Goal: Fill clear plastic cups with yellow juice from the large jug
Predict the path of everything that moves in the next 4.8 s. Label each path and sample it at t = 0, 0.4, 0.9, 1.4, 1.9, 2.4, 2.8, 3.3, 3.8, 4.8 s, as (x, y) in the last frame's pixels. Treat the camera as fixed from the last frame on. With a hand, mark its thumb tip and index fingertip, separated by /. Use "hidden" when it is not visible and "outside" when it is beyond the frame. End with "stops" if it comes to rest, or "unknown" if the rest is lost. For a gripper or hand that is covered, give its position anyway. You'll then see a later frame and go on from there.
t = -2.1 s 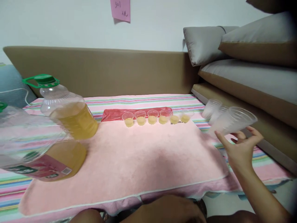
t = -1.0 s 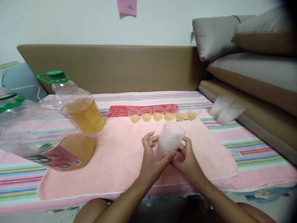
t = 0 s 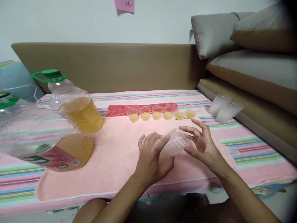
stack of clear plastic cups: (173, 144) (172, 147) (173, 149) (173, 151) (173, 151) (173, 151) (170, 149) (170, 148) (170, 150) (167, 149)
left hand: (169, 156)/(169, 138) (171, 160)/(169, 137) (173, 162)/(171, 138) (172, 163)/(173, 141) (173, 164)/(174, 143) (179, 165)/(173, 140) (179, 157)/(157, 131) (177, 157)/(156, 132) (177, 162)/(158, 130) (173, 161)/(157, 131)
right hand: (182, 146)/(192, 121) (185, 145)/(190, 122) (185, 145)/(189, 123) (185, 145)/(188, 124) (185, 146)/(188, 124) (184, 146)/(188, 124) (180, 149)/(186, 124) (176, 153)/(185, 126) (175, 158)/(183, 127) (189, 152)/(198, 119)

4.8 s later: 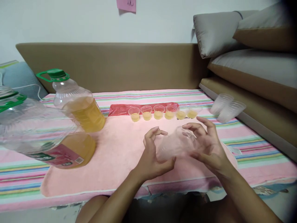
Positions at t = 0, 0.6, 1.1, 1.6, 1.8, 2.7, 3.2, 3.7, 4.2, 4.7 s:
stack of clear plastic cups: (169, 147) (163, 146) (163, 145) (163, 145) (162, 145) (166, 140) (256, 117) (243, 124) (235, 124) (236, 124)
left hand: (174, 159)/(159, 130) (171, 154)/(156, 129) (170, 153)/(155, 128) (169, 151)/(153, 127) (167, 150)/(152, 126) (129, 127)/(136, 132) (189, 178)/(185, 189) (202, 220)/(195, 215) (199, 221)/(191, 218) outside/(190, 218)
right hand: (191, 151)/(200, 118) (188, 136)/(203, 117) (186, 142)/(197, 120) (182, 150)/(194, 126) (164, 163)/(178, 130) (163, 153)/(178, 126) (237, 125)/(287, 118) (231, 131)/(263, 125) (222, 131)/(248, 123) (221, 132)/(250, 125)

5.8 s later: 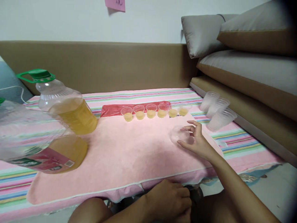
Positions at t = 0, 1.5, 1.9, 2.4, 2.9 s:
single clear plastic cup: (180, 136) (149, 143) stops
left hand: (193, 218)/(183, 210) (191, 221)/(181, 213) outside/(191, 221) outside (44, 188)/(8, 172)
right hand: (178, 141)/(187, 123) (151, 149)/(159, 123) (187, 126)/(195, 117) (210, 142)/(214, 146) (222, 151)/(217, 165)

